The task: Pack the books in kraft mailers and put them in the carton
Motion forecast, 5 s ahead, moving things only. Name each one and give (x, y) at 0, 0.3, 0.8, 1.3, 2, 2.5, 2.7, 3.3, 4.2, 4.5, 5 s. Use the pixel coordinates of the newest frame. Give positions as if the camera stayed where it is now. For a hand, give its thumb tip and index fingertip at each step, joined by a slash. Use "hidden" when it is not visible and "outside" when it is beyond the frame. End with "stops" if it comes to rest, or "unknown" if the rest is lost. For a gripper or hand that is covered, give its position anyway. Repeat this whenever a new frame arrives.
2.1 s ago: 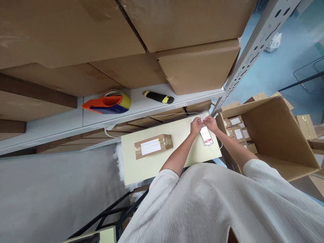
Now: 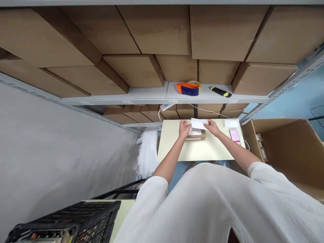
white shipping label: (198, 124) (193, 127) (192, 130) (192, 130) (191, 131) (196, 131) (197, 132) (242, 151) (302, 170) (302, 159) (289, 147)
taped kraft mailer: (195, 134) (195, 134) (195, 134) (195, 134) (195, 134) (193, 131) (193, 133) (235, 146) (291, 166) (292, 159) (283, 148)
left hand: (190, 124)/(187, 121) (187, 128)/(185, 125) (186, 132)/(185, 127) (186, 133)/(186, 129) (190, 139)/(189, 129) (193, 141)/(195, 125) (193, 141)/(198, 126) (230, 152)/(245, 145) (275, 164)/(290, 161) (274, 157)/(283, 156) (268, 151)/(272, 148)
right hand: (203, 124)/(207, 124) (199, 127)/(202, 127) (200, 130)/(201, 123) (200, 131)/(200, 123) (196, 139)/(197, 129) (204, 141)/(207, 130) (206, 143)/(209, 131) (236, 157)/(249, 143) (283, 180)/(297, 172) (282, 172)/(292, 168) (277, 159)/(282, 156)

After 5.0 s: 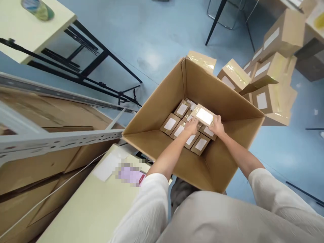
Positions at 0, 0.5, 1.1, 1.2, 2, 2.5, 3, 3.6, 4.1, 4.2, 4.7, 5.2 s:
white shipping label: (205, 116) (196, 109) (193, 109) (193, 110) (191, 116) (191, 116) (191, 116) hidden hidden hidden hidden hidden
taped kraft mailer: (204, 116) (197, 110) (194, 110) (194, 110) (191, 116) (191, 116) (191, 116) hidden hidden hidden hidden hidden
left hand: (197, 129)/(199, 118) (193, 125)/(193, 119) (190, 126)/(191, 122) (190, 127)/(191, 123) (194, 130)/(196, 123) (197, 150)/(199, 140) (189, 181)/(189, 166) outside outside outside outside outside
right hand: (210, 127)/(212, 117) (202, 118)/(204, 110) (197, 117)/(200, 110) (196, 117)/(200, 111) (203, 130)/(204, 126) (206, 146)/(205, 141) (198, 166)/(195, 158) outside/(126, 238) outside outside outside outside

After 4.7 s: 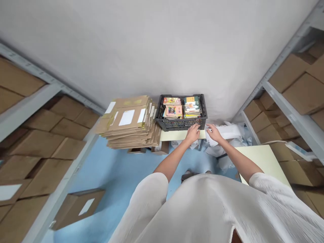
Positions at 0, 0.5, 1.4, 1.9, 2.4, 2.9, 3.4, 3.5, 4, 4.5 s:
small pink book: (174, 111) (174, 111) (173, 112) (189, 108) (232, 135) (256, 163) (260, 165) (259, 164) (256, 165) (254, 167)
left hand: (198, 131)/(201, 126) (173, 119)/(175, 114) (167, 114)/(170, 114) (181, 108)/(185, 106) (225, 135)/(229, 134) (249, 159)/(253, 161) (251, 160)/(258, 162) (251, 160)/(257, 162) (250, 159)/(253, 161) (246, 162)/(250, 163)
right hand: (206, 129)/(205, 125) (183, 116)/(180, 113) (179, 115)/(178, 114) (194, 110)/(192, 107) (238, 143)/(235, 139) (261, 175)/(257, 171) (262, 174)/(259, 172) (262, 174)/(259, 171) (253, 173)/(254, 170) (249, 171)/(250, 169)

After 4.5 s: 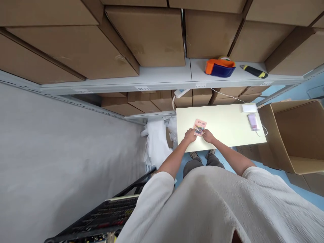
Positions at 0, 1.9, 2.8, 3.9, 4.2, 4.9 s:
small pink book: (199, 128) (195, 127) (195, 128) (195, 125) (195, 126) (186, 119)
left hand: (195, 136)/(196, 130) (190, 133)/(191, 128) (194, 140)/(194, 133) (192, 134)/(192, 129) (194, 142)/(198, 136) (184, 136)/(186, 131)

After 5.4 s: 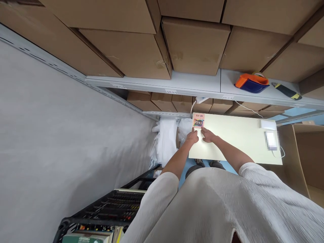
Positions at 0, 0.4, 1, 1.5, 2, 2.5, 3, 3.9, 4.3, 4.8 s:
black and yellow utility knife: (287, 91) (287, 91) (287, 91) (284, 90) (282, 93) (264, 134) (259, 140) (262, 143) stops
left hand: (197, 138)/(197, 133) (197, 139)/(197, 133) (211, 138)/(214, 131) (232, 135)/(234, 125) (237, 139)/(238, 130) (238, 143)/(238, 136) (234, 145)/(234, 138) (225, 139)/(226, 133) (218, 139)/(219, 132) (216, 140)/(218, 134)
right hand: (203, 139)/(200, 131) (203, 138)/(200, 131) (238, 133)/(234, 128) (284, 98)/(284, 94) (280, 97)/(280, 96) (262, 138)/(263, 138) (256, 144)/(257, 141) (259, 98)/(260, 87) (252, 87)/(252, 80) (255, 97)/(255, 89)

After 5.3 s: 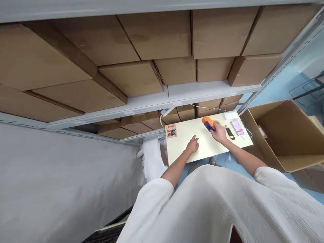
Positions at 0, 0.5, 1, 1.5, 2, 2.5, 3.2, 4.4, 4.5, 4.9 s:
orange and blue tape dispenser: (209, 124) (221, 133) (221, 131) (222, 132) (222, 132) hidden hidden hidden hidden hidden
white foam wrap sheet: (153, 159) (153, 159) (153, 159) (153, 159) (153, 159) (153, 159) (153, 159) (150, 162) (149, 162) (142, 162)
left hand: (197, 144)/(199, 139) (202, 149)/(203, 145) (204, 150)/(204, 144) (189, 153)/(187, 148) (166, 175)/(163, 168) (157, 180)/(154, 174) (156, 174)/(155, 171) (156, 173)/(154, 169) (156, 173)/(153, 170) (145, 174)/(145, 169)
right hand: (212, 129)/(212, 127) (221, 137)/(221, 135) (219, 135)/(220, 134) (198, 137)/(198, 136) (171, 155)/(171, 153) (158, 158)/(157, 158) (156, 155)/(155, 156) (152, 159)/(150, 161) (152, 159)/(151, 161) (149, 154)/(148, 157)

